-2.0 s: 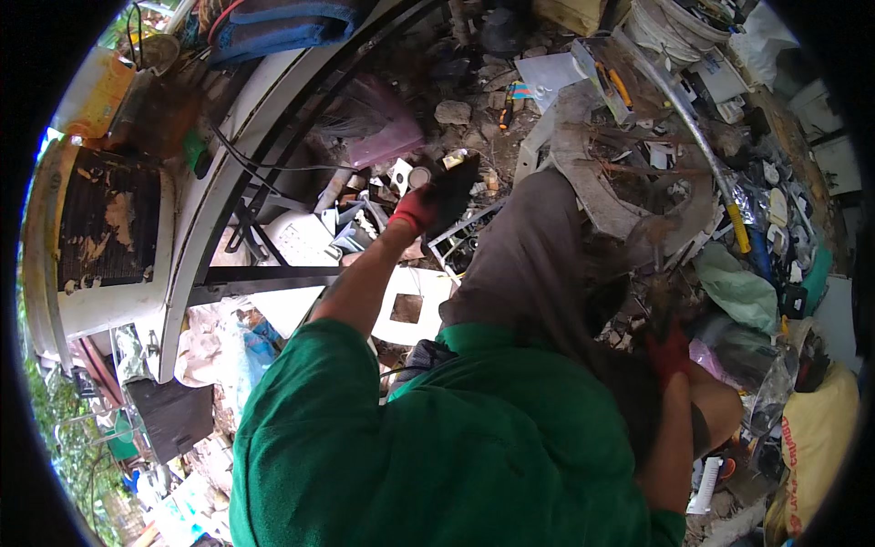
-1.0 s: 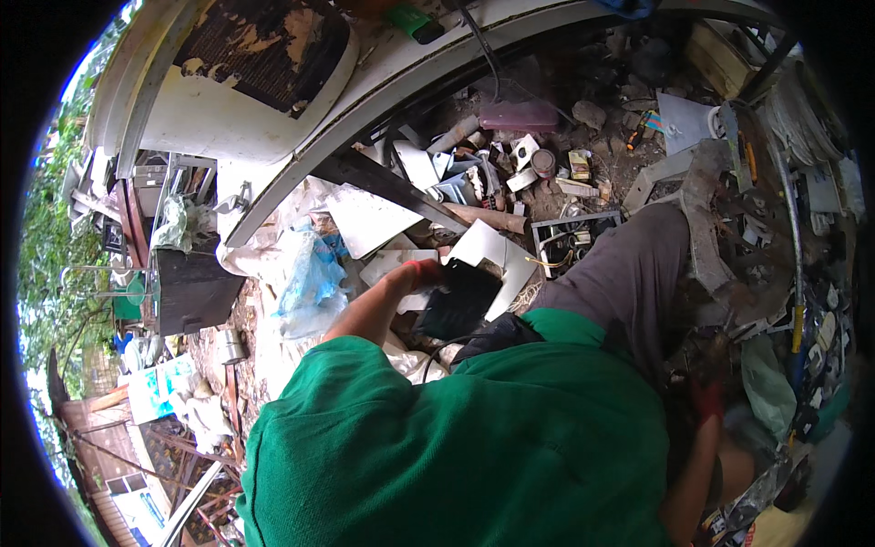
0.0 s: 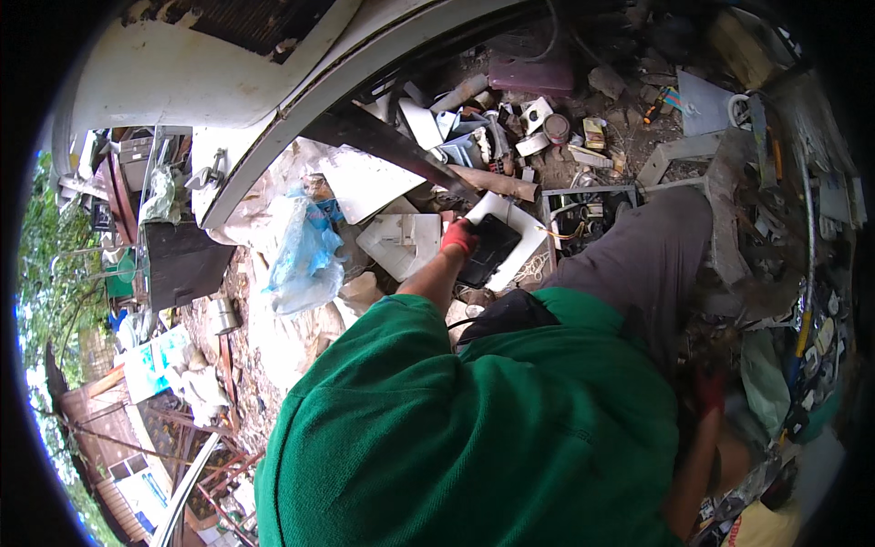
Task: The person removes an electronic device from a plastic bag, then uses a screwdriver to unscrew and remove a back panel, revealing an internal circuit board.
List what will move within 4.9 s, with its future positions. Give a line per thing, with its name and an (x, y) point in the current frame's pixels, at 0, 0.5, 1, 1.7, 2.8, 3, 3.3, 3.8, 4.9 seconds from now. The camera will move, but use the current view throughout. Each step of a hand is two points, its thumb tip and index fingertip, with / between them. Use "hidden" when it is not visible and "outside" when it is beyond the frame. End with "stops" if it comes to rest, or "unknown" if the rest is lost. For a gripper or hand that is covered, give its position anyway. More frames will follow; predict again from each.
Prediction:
black square plastic panel: (488, 250) (414, 277) (402, 260) (422, 250) hidden hidden hidden hidden (459, 296)
hammer: (714, 350) (712, 346) (722, 339) (736, 326) (742, 307) (743, 307) (742, 310) (740, 311) (752, 258)
left hand: (474, 239)/(470, 226) (395, 267)/(394, 259) (378, 250)/(350, 262) (440, 273)/(424, 273) (647, 139)/(652, 121) (648, 136)/(652, 120) (642, 135)/(639, 119) (643, 129)/(637, 119) unknown
right hand: (695, 366)/(718, 354) (698, 364)/(721, 349) (687, 352)/(703, 344) (722, 349)/(747, 342) (729, 308)/(753, 291) (730, 312)/(751, 294) (726, 318)/(751, 295) (725, 313)/(749, 298) (738, 270)/(757, 265)

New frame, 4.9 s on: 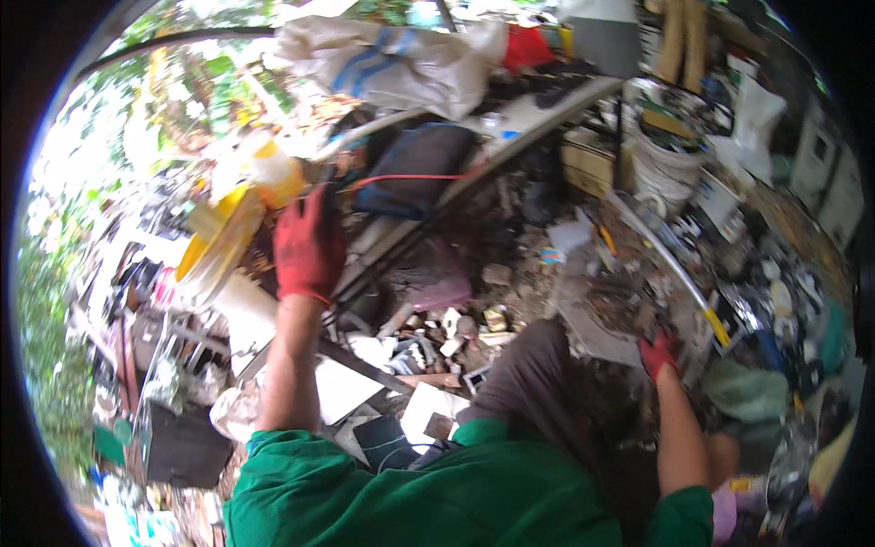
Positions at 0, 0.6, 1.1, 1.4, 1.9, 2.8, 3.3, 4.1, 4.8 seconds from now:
hammer: (648, 323) (647, 328) (647, 337) (651, 351) (656, 359) (661, 370) (653, 357) (645, 362) (659, 354)
clear plastic bag: (496, 239) (496, 239) (496, 239) (496, 239) (496, 239) (496, 234) (522, 239) (566, 307) (570, 332)
small black electronic device: hidden hidden hidden hidden hidden (498, 235) (535, 247) (570, 321) (575, 341)
left hand: (329, 216)/(323, 187) (381, 231)/(377, 201) (502, 330)/(501, 317) (507, 291)/(502, 271) (511, 264)/(507, 252) (497, 245)/(488, 245) (505, 239)/(503, 234) (546, 287)/(547, 281) (553, 312)/(555, 303)
right hand: (639, 341)/(657, 323) (636, 344)/(657, 328) (636, 349)/(658, 331) (639, 357)/(660, 338) (644, 370)/(664, 351) (642, 380)/(664, 366) (640, 365)/(662, 346) (634, 373)/(659, 356) (648, 369)/(678, 357)

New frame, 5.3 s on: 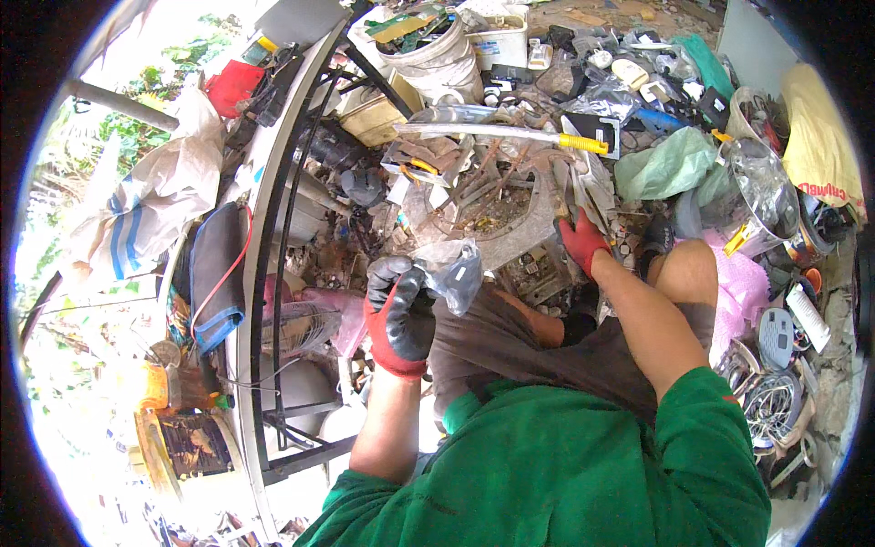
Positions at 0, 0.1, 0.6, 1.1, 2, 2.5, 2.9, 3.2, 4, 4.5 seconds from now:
clear plastic bag: (450, 272) (451, 273) (456, 274) (496, 249) (475, 248) (325, 271) hidden hidden hidden hidden
small black electronic device: (459, 280) (461, 281) (465, 283) (494, 279) (523, 251) (503, 235) (517, 238) (495, 242) (480, 280) (425, 360)
left hand: (411, 278)/(403, 269) (413, 278)/(404, 269) (419, 279)/(411, 269) (466, 267)/(449, 235) (443, 263)/(448, 232) (334, 299)/(332, 298) (428, 288)/(395, 254) (477, 271)/(453, 215) (461, 294)/(447, 244) (417, 355)/(424, 322)
right hand: (558, 220)/(576, 205) (556, 222)/(579, 205) (538, 232)/(553, 185) (532, 243)/(522, 225) (539, 226)/(505, 223) (540, 244)/(525, 201) (543, 256)/(525, 207) (531, 258)/(509, 208) (529, 283)/(512, 273) (481, 324)/(467, 303)

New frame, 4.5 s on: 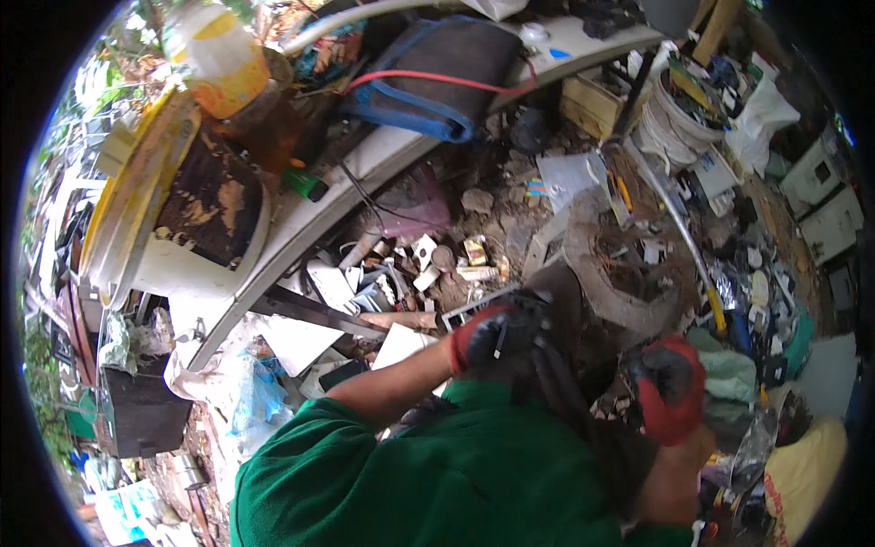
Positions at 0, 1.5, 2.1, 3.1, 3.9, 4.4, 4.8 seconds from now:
small black electronic device: (517, 335) (643, 351) (638, 347) (660, 344) (595, 343) (591, 311) (581, 344)
large screwdriver with black and orange handle: hidden hidden hidden outside (661, 386) (615, 399) (604, 418)
left hand: (520, 327)/(542, 306) (320, 150)/(296, 137) (315, 132)/(307, 120) (374, 37)/(376, 22) (605, 350)/(630, 308) (591, 338)/(618, 288) (575, 367)/(605, 338)
right hand: (643, 379)/(652, 359) (639, 367)/(651, 334) (636, 363)/(645, 333) (650, 357)/(662, 327) (644, 438)/(673, 403) (617, 451)/(645, 412) (627, 453)/(620, 436)

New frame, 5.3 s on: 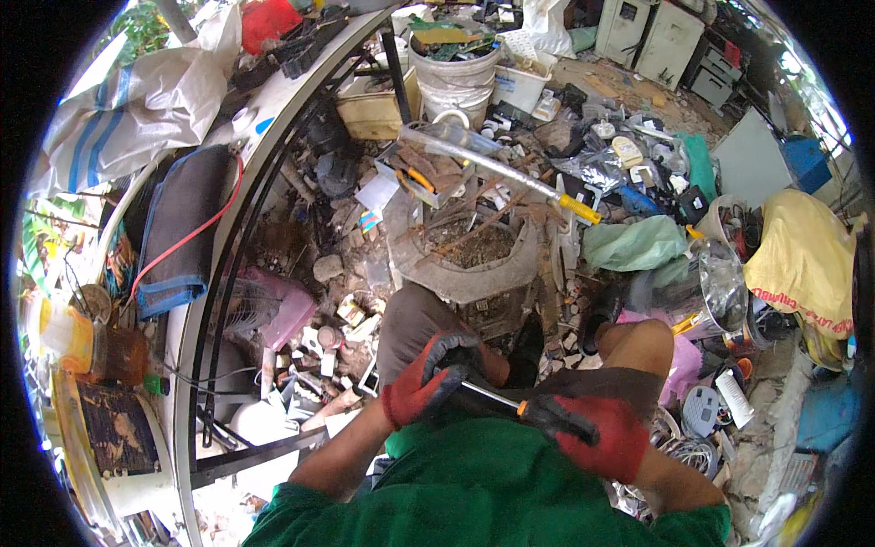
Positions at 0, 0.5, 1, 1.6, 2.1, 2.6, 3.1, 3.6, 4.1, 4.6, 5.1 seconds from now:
small black electronic device: (458, 364) (454, 377) (450, 361) (443, 364) (443, 361) (448, 364) (440, 366) (434, 365) (437, 363) (432, 360) (427, 357)
large screwdriver with black and orange handle: (521, 408) (526, 414) (518, 401) (520, 397) (515, 378) (522, 382) (501, 364) (497, 364) (498, 366) (497, 379) (505, 377)
left hand: (456, 375)/(464, 339) (456, 386)/(467, 357) (453, 346)/(470, 333) (451, 369)/(459, 341) (444, 353)/(441, 330) (446, 356)/(448, 335) (410, 328)/(445, 327) (400, 329)/(441, 325) (399, 323)/(445, 321) (390, 324)/(445, 314) (372, 309)/(442, 306)
right hand: (556, 439)/(554, 401) (570, 434)/(546, 412) (550, 439)/(548, 400) (554, 428)/(547, 394) (583, 384)/(578, 362) (588, 401)/(591, 357) (577, 395)/(578, 350) (576, 391)/(580, 340) (574, 408)/(584, 346) (572, 426)/(577, 409) (577, 431)/(603, 388)

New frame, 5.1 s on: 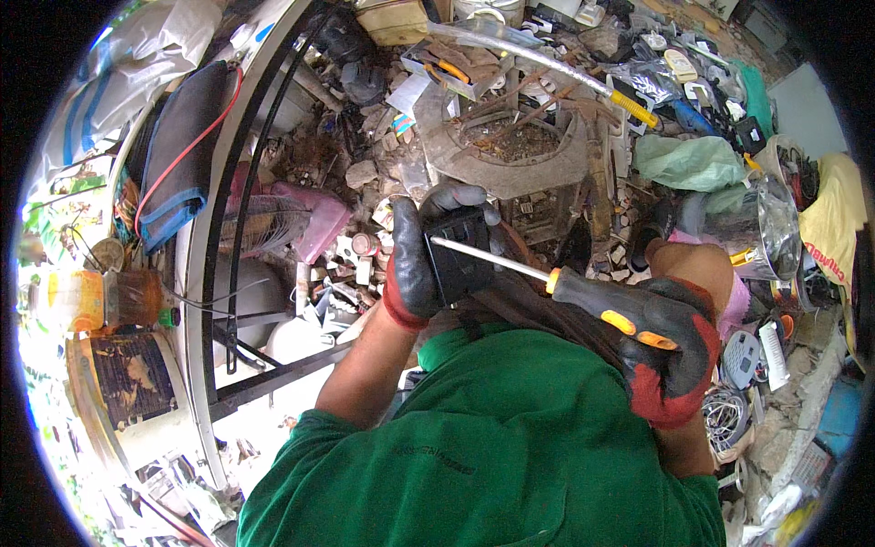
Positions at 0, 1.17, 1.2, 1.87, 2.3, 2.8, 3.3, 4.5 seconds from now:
small black electronic device: (459, 254) (468, 252) (469, 252) (470, 255) (473, 267) (482, 272) (455, 253) (472, 281)
left hand: (394, 200)/(477, 194) (421, 216)/(482, 204) (422, 217)/(483, 203) (422, 221)/(473, 205) (449, 241)/(481, 218) (442, 226)/(499, 227) (393, 198)/(472, 193) (458, 246)/(474, 226)
right hand: (632, 358)/(670, 306) (633, 347)/(655, 288) (633, 347)/(655, 288) (622, 341)/(650, 285) (640, 323)/(654, 266) (617, 335)/(649, 273) (631, 351)/(668, 294) (610, 348)/(636, 267)

